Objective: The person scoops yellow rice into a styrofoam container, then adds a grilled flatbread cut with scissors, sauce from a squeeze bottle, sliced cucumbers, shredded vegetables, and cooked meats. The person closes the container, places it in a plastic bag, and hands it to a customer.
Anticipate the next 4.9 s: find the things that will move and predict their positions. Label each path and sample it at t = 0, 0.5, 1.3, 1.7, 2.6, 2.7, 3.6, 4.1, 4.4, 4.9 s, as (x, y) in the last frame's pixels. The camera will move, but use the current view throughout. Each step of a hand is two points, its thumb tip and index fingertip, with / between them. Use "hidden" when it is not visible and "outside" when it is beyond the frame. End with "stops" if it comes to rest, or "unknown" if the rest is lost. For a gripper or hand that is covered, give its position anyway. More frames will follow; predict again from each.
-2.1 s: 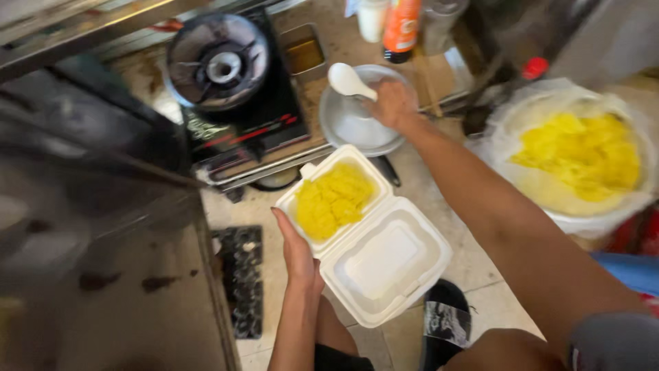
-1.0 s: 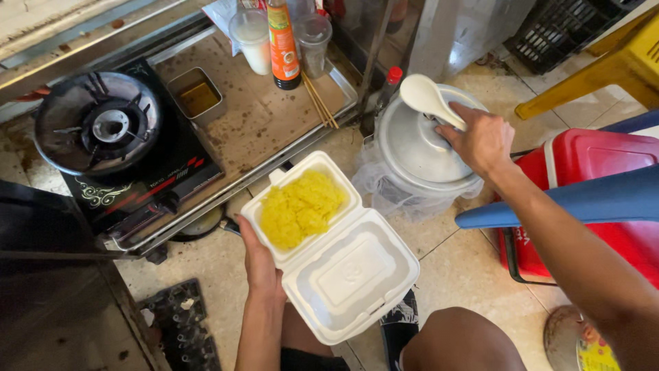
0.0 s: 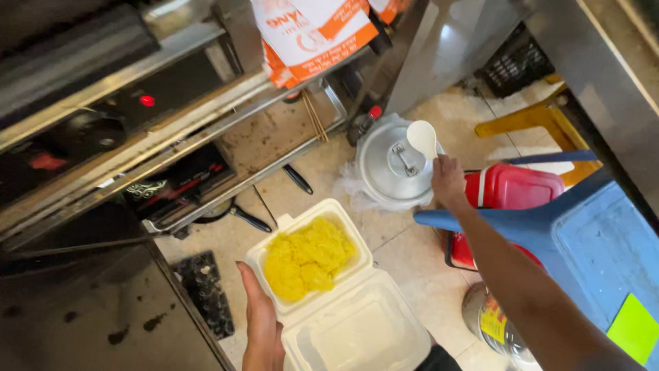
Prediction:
styrofoam container with yellow rice: (335, 294) (359, 300) (366, 303) outside hidden hidden hidden hidden hidden hidden
white plastic rice spoon: (424, 141) (461, 138) (430, 150) stops
left hand: (242, 268)/(279, 258) (266, 265)/(298, 258) (264, 273)/(306, 261) outside/(184, 365) unknown
right hand: (436, 155)/(438, 150) (438, 138)/(438, 135) (426, 162)/(422, 161) (371, 247)/(348, 233) unknown

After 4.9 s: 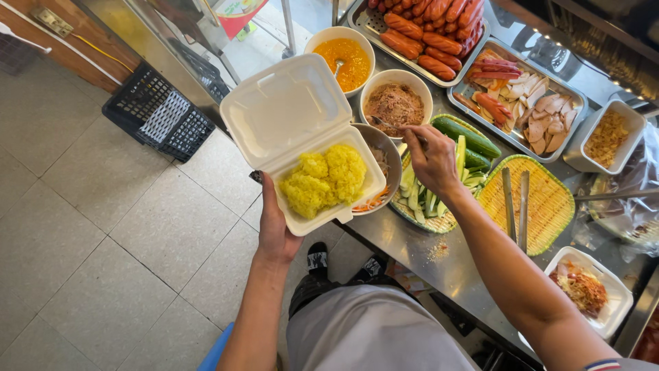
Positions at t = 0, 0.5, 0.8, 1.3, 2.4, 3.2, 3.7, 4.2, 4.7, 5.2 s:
styrofoam container with yellow rice: (304, 144) (309, 136) (327, 105) (351, 95) (363, 101) (392, 154) (472, 301) (501, 303) (504, 251) (552, 200)
long metal pate spoon: (396, 128) (409, 120) (419, 140) (433, 161) (468, 148) (422, 138) (403, 133) stops
left hand: (266, 175)/(294, 156) (276, 162)/(296, 141) (306, 136)/(321, 117) (324, 126)/(345, 105) (313, 129)/(346, 108) (317, 154)/(363, 150) (466, 207)/(493, 262) (483, 287)/(494, 274) (459, 257)/(457, 235) (443, 245)/(451, 248)
right hand: (405, 134)/(401, 127) (443, 128)/(431, 124) (450, 173)/(442, 158) (475, 207)/(467, 194) (521, 209)/(514, 195) (430, 137)/(441, 119) (531, 301)/(504, 264) (548, 338)/(544, 298) (539, 274)/(533, 243) (570, 194)/(586, 194)

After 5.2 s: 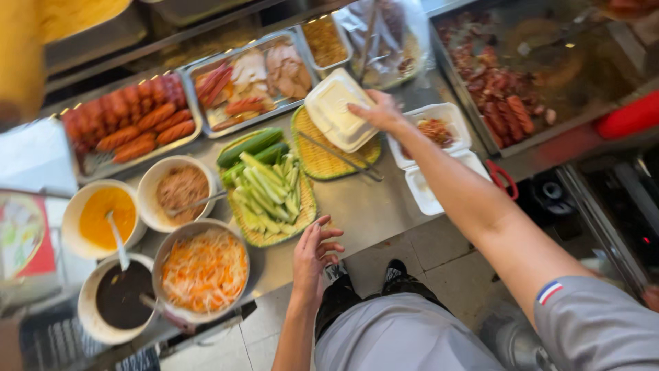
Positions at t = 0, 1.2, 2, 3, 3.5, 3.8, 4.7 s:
metal tongs: (340, 157) (338, 175) outside outside (654, 283) (635, 329) (528, 136)
grilled flatbread: hidden hidden hidden outside (606, 244) (588, 276) (466, 81)
left hand: (316, 226)/(328, 217) (368, 217)/(368, 220) (638, 236)/outside outside (640, 169)/(633, 167) (591, 199)/(600, 193) (487, 157)/(490, 159)
right hand: (335, 102)/(350, 84) (332, 200)/(345, 173) (607, 299)/(586, 288) (652, 222)/(640, 220) (593, 306)/(585, 295) (589, 365)/(583, 349) (509, 174)/(500, 162)

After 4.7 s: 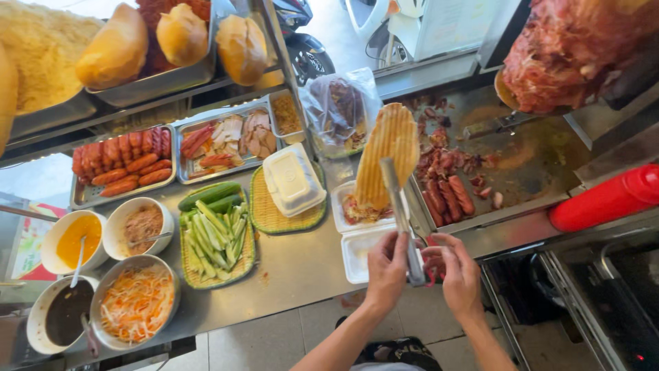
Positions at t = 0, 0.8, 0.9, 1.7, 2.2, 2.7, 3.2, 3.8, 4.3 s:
metal tongs: (402, 218) (347, 236) (344, 235) (306, 240) (329, 211) (328, 212) (330, 227) (329, 256) (314, 265)
grilled flatbread: (388, 157) (355, 190) (356, 189) (366, 223) (362, 211) (358, 215) (353, 228) (348, 243) (328, 251)
red-handled scissors: (428, 258) (429, 254) (433, 257) (491, 251) (440, 264) (412, 267) (403, 275) (403, 287) (400, 304)
left hand: (405, 232)/(414, 235) (341, 256)/(350, 260) (338, 256)/(346, 260) (281, 245)/(284, 257) (316, 223)/(326, 235) (319, 219)/(322, 240) (317, 233)/(321, 251) (323, 264)/(335, 281) (309, 272)/(321, 287)
right hand: (441, 253)/(436, 239) (429, 262)/(432, 236) (434, 268)/(436, 243) (498, 275)/(475, 252) (443, 280)/(427, 270) (409, 275)/(407, 281) (404, 285)/(398, 287) (405, 292)/(388, 297) (399, 310)/(385, 319)

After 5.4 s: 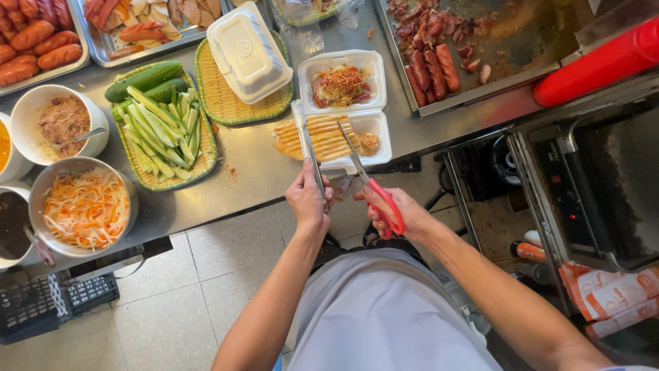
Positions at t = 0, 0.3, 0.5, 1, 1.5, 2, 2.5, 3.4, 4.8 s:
metal tongs: (310, 153) (310, 161) (297, 154) (322, 158) (328, 150) (328, 155) (321, 149) (299, 143) (328, 162)
grilled flatbread: (317, 138) (318, 146) (301, 138) (324, 141) (326, 136) (347, 141) (336, 141) (320, 121) (343, 140)
red-handled scissors: (369, 183) (367, 183) (365, 190) (363, 175) (364, 183) (375, 175) (391, 182) (389, 202) (364, 180)
left hand: (304, 160)/(320, 174) (304, 167)/(319, 180) (295, 160)/(311, 169) (317, 165)/(333, 185) (324, 157)/(341, 176) (327, 169)/(343, 182) (310, 162)/(321, 174) (294, 150)/(310, 162) (325, 170)/(343, 182)
right hand: (366, 187)/(355, 199) (362, 185)/(353, 199) (365, 192)/(351, 206) (361, 180)/(349, 194) (363, 188)/(357, 203) (372, 179)/(360, 192) (390, 190)/(381, 199) (387, 211)/(378, 217) (364, 186)/(357, 200)

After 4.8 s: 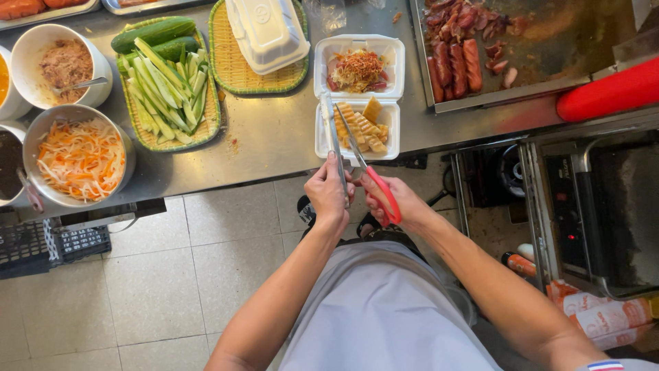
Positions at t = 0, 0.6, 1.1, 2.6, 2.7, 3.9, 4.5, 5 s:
metal tongs: (334, 146) (327, 138) (328, 145) (322, 129) (318, 117) (458, 28) (536, 63) hidden
red-handled scissors: (368, 170) (382, 172) (424, 166) (409, 165) (413, 160) (419, 123) hidden hidden
left hand: (330, 154)/(347, 169) (328, 155)/(327, 165) (325, 169)/(317, 164) (317, 153)/(319, 151) (316, 144)/(323, 144) (461, 60)/(442, 52) outside outside
right hand: (367, 176)/(358, 189) (378, 180)/(374, 189) (418, 180)/(426, 168) (406, 190)/(424, 172) (407, 183)/(430, 158) (445, 136)/(452, 126) outside outside

